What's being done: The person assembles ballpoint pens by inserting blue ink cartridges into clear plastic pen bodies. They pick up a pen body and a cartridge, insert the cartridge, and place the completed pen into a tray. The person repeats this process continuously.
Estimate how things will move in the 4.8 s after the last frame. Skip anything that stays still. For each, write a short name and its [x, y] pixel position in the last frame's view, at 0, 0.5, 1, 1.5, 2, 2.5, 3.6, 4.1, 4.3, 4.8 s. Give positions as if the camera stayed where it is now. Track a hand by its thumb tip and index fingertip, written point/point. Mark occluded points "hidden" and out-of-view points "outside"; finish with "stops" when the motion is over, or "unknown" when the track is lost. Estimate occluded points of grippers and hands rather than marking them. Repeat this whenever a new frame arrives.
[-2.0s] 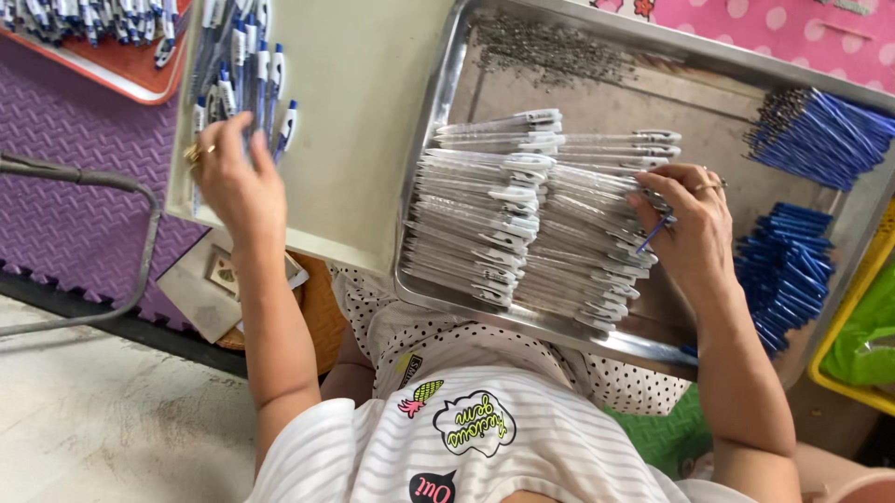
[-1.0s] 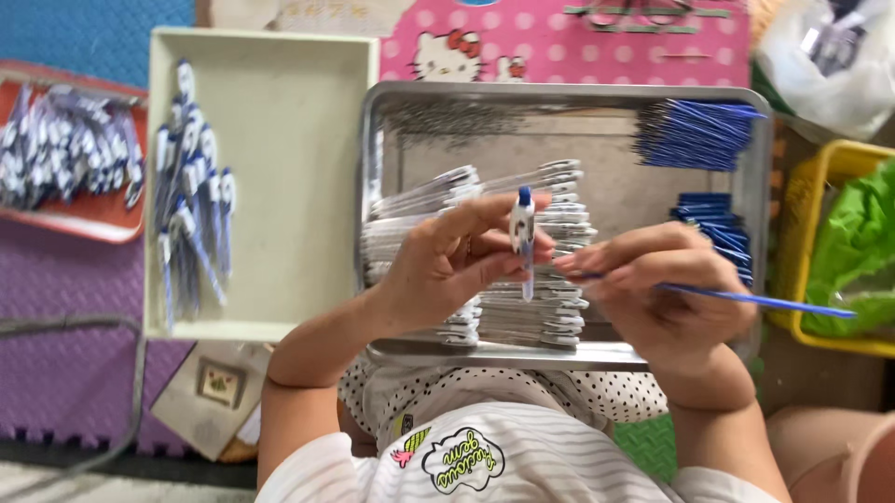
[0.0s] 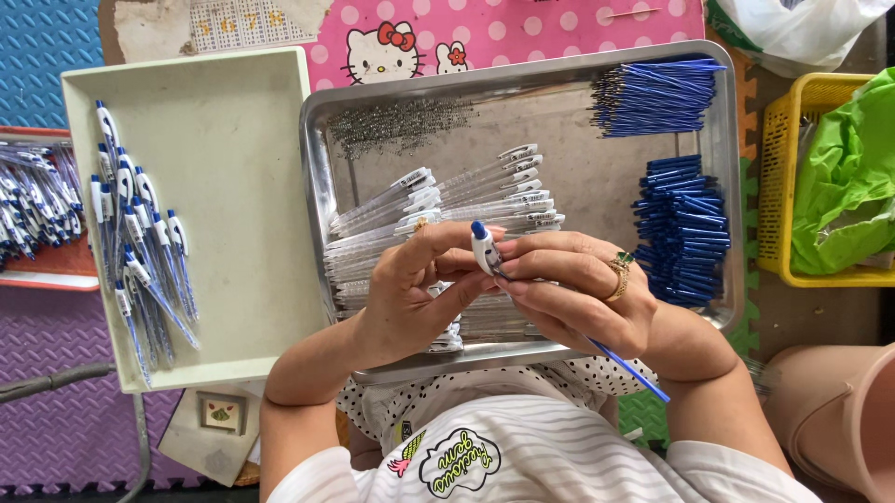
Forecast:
thin blue ink refill: [590, 342] [561, 360] [621, 225] [692, 211] [783, 224] [739, 211] [603, 222] [604, 212] [607, 209] [596, 226]
clear pen body with white clip: [489, 260] [491, 257] [513, 289] [519, 299] [511, 278] [521, 279] [481, 192] [439, 181] [424, 178] [479, 207]
dark blue pen plunger: [478, 231] [481, 209] [540, 237] [585, 213] [714, 175] [687, 180] hidden hidden hidden hidden
thin blue ink refill: hidden hidden hidden hidden hidden hidden [499, 193] [522, 189] [527, 185] [533, 197]
left hand: [494, 278]/[493, 231] [494, 276]/[491, 221] [520, 303]/[535, 246] [522, 316]/[549, 265] [515, 297]/[534, 243] [523, 294]/[543, 238] [459, 200]/[467, 176] [402, 182]/[409, 162] [382, 176]/[391, 155] [495, 207]/[499, 207]
right hand: [512, 280]/[510, 290] [499, 270]/[497, 297] [531, 234]/[544, 227] [613, 171]/[585, 171] [744, 176]/[740, 174] [715, 187]/[707, 181] [543, 200]/[531, 190] [545, 190]/[541, 182] [548, 187]/[545, 180] [548, 197]/[544, 191]

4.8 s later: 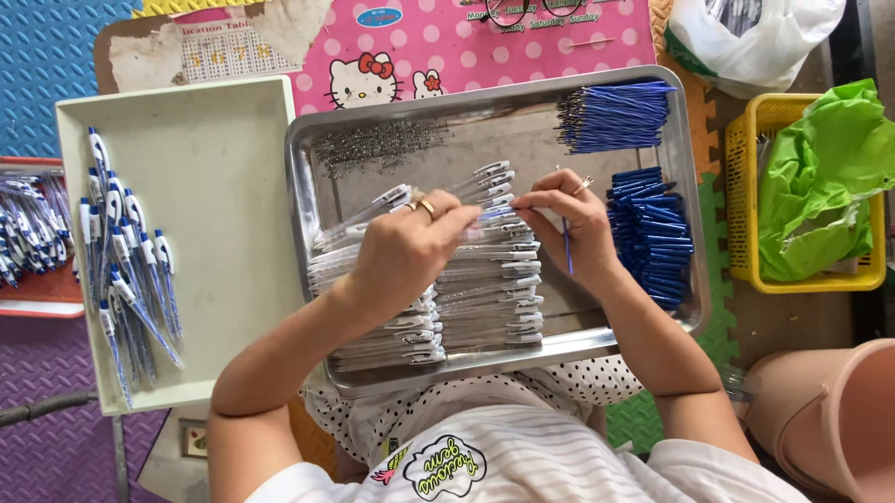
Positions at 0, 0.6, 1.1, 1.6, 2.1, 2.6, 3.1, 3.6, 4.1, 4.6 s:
thin blue ink refill: [566, 235] [575, 217] [689, 166] [649, 136] [536, 286] [547, 306] [605, 269] [628, 290] [642, 301] [584, 300]
clear pen body with white clip: [454, 219] [333, 179] [338, 142] [304, 198] [433, 265] [480, 265] [488, 276] hidden hidden hidden
clear pen body with white clip: [168, 284] [168, 284] [168, 284] [168, 284] [168, 284] [168, 284] [174, 266] [390, 256] [475, 286] [484, 272]
dark blue pen plunger: hidden hidden hidden hidden hidden hidden [158, 232] [368, 186] [467, 236] [475, 226]
thin blue ink refill: [506, 210] [580, 153] [648, 101] [619, 96] hidden hidden hidden hidden hidden hidden
left hand: [469, 218]/[473, 218] [382, 161]/[368, 143] [393, 131]/[386, 115] [274, 178]/[254, 175] [420, 274]/[371, 245] [115, 345]/[63, 350] [184, 274]/[169, 252] [395, 274]/[378, 226] [470, 306]/[480, 249] [481, 287]/[488, 233]
right hand: [520, 209]/[516, 203] [552, 183]/[553, 183] [671, 111]/[674, 107] [643, 95]/[639, 95] [481, 257]/[472, 246] [515, 282]/[508, 264] [557, 268]/[567, 263] [547, 299]/[561, 292] [556, 300]/[577, 292] [507, 284]/[531, 277]

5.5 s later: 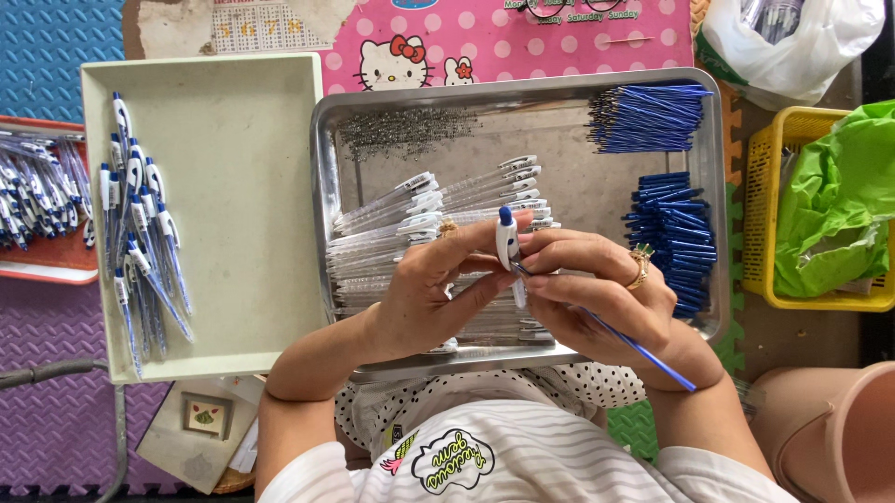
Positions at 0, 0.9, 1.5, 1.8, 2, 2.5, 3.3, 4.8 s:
thin blue ink refill: [608, 328] [666, 303] [628, 218] [793, 218] [823, 239] [737, 269] [573, 288] [591, 302]
clear pen body with white clip: [512, 258] [490, 241] [527, 274] [527, 284] [514, 262] [520, 275] [456, 270] [471, 268]
dark blue pen plunger: [505, 217] [490, 178] [559, 222] [692, 184] [727, 195] [693, 231] hidden hidden
thin blue ink refill: hidden hidden hidden hidden hidden hidden [470, 268] [525, 268]
left hand: [508, 278]/[515, 222] [502, 264]/[512, 203] [528, 294]/[549, 248] [525, 305]/[555, 258] [503, 286]/[524, 252] [497, 299]/[507, 244] [455, 283]/[460, 263] [494, 263]/[486, 275]
right hand: [526, 293]/[535, 281] [612, 276]/[561, 243] [555, 199]/[557, 211] [769, 159]/[718, 153] [761, 196]/[771, 184] [711, 242]/[717, 234] [527, 267]/[512, 256] [550, 265]/[540, 267]

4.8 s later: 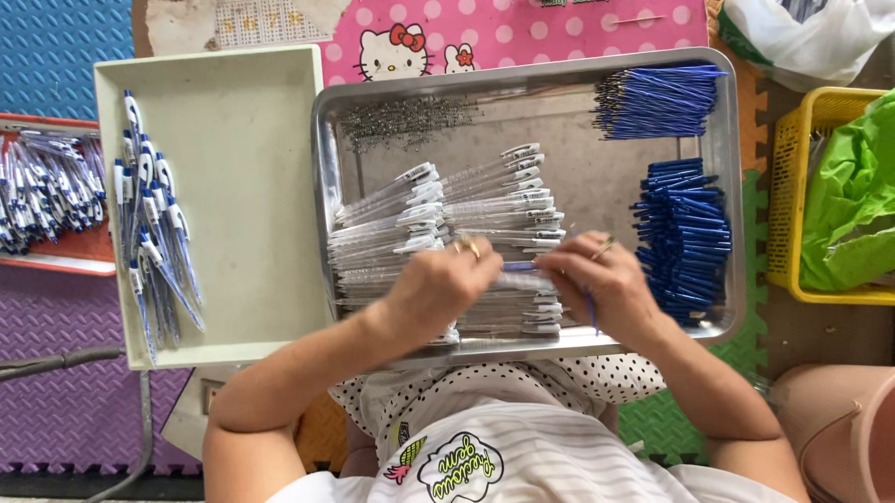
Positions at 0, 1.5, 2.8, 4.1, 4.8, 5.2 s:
thin blue ink refill: [590, 300] [575, 285] outside hidden [627, 344] [560, 364]
clear pen body with white clip: [468, 265] [500, 254] hidden hidden hidden hidden
clear pen body with white clip: [185, 251] hidden hidden hidden [171, 261] [337, 334]
left hand: [493, 261]/[484, 272] [107, 329]/[27, 315] outside [527, 225]/[532, 251] [184, 273]/[166, 265] [320, 354]/[324, 318]
right hand: [549, 262]/[539, 264] [546, 258]/[535, 252] outside outside [604, 355]/[603, 348] [514, 371]/[531, 365]

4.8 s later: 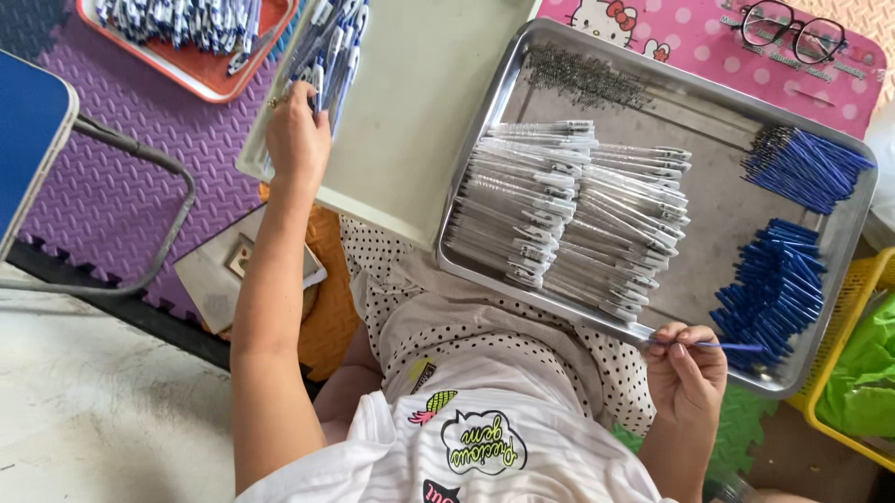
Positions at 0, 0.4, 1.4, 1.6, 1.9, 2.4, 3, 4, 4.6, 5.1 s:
thin blue ink refill: [706, 345] [669, 319] [674, 368] [675, 372] [668, 392] [626, 378] [699, 290] [806, 376] [662, 315] [676, 328]
clear pen body with white clip: [316, 95] [501, 198] [580, 291] [583, 293] [575, 296] [583, 269] [623, 309] [606, 319] [607, 274] [648, 224]
dark blue pen plunger: hidden hidden [561, 266] [562, 276] [549, 280] [568, 236] [646, 277] [782, 320] hidden hidden
thin blue ink refill: hidden hidden hidden hidden hidden hidden hidden hidden [600, 274] [634, 279]
left hand: [319, 113]/[313, 96] [480, 206]/[491, 181] [569, 322]/[583, 276] [572, 319]/[589, 282] [569, 316]/[582, 286] [569, 297]/[580, 253] [587, 333]/[612, 293] [583, 330]/[611, 292] [609, 283]/[624, 268] [638, 214]/[629, 219]
right hand: [676, 349]/[681, 341] [619, 311]/[637, 312] [606, 306]/[632, 327] [611, 308]/[631, 325] [609, 312]/[621, 328] [595, 305]/[593, 306] [649, 270]/[647, 277] [800, 335]/[812, 331] [636, 273]/[628, 271] [637, 293]/[639, 281]

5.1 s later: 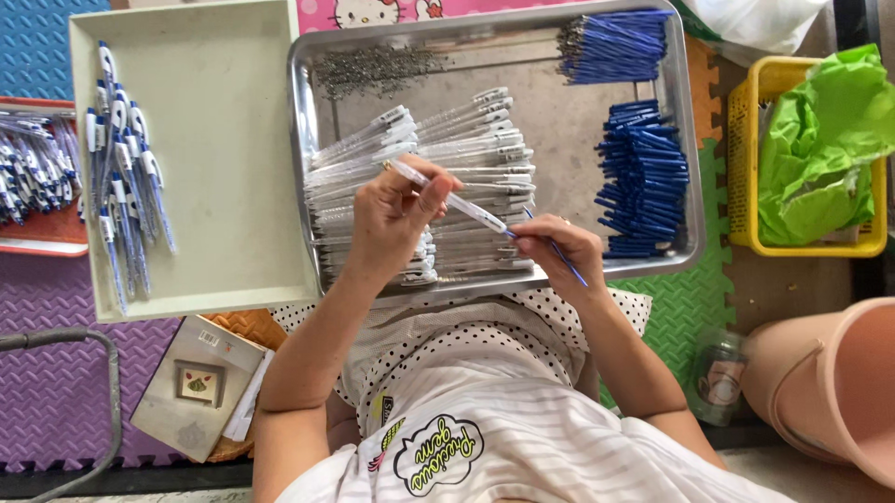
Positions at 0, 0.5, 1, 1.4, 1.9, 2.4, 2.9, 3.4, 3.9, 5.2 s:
thin blue ink refill: [562, 257] [571, 230] [583, 227] [577, 203] [567, 167] [536, 246] [526, 241] [592, 232] [531, 297] [507, 324]
clear pen body with white clip: [447, 196] [395, 139] [437, 190] [351, 68] [444, 123] [447, 214] stops
clear pen body with white clip: [159, 198] [159, 198] [159, 198] [159, 198] [159, 198] [159, 198] [159, 198] [160, 181] [428, 303] [427, 284]
thin blue ink refill: [506, 232] [522, 209] [575, 109] [612, 38] hidden hidden hidden hidden hidden hidden
left hand: [447, 185]/[450, 190] [410, 132]/[427, 144] [462, 168]/[466, 168] [393, 69]/[383, 48] [439, 119]/[435, 111] [392, 244]/[364, 203] [165, 212]/[154, 198] [180, 192]/[152, 164] [437, 327]/[419, 253] [432, 300]/[417, 263]
right hand: [515, 243]/[511, 231] [533, 222]/[530, 215] [554, 198]/[547, 192] [637, 33]/[635, 27] [522, 131]/[511, 105] [502, 218]/[491, 216] [502, 209]/[493, 200] [582, 241]/[565, 239] [465, 312]/[485, 305] [429, 289]/[441, 301]

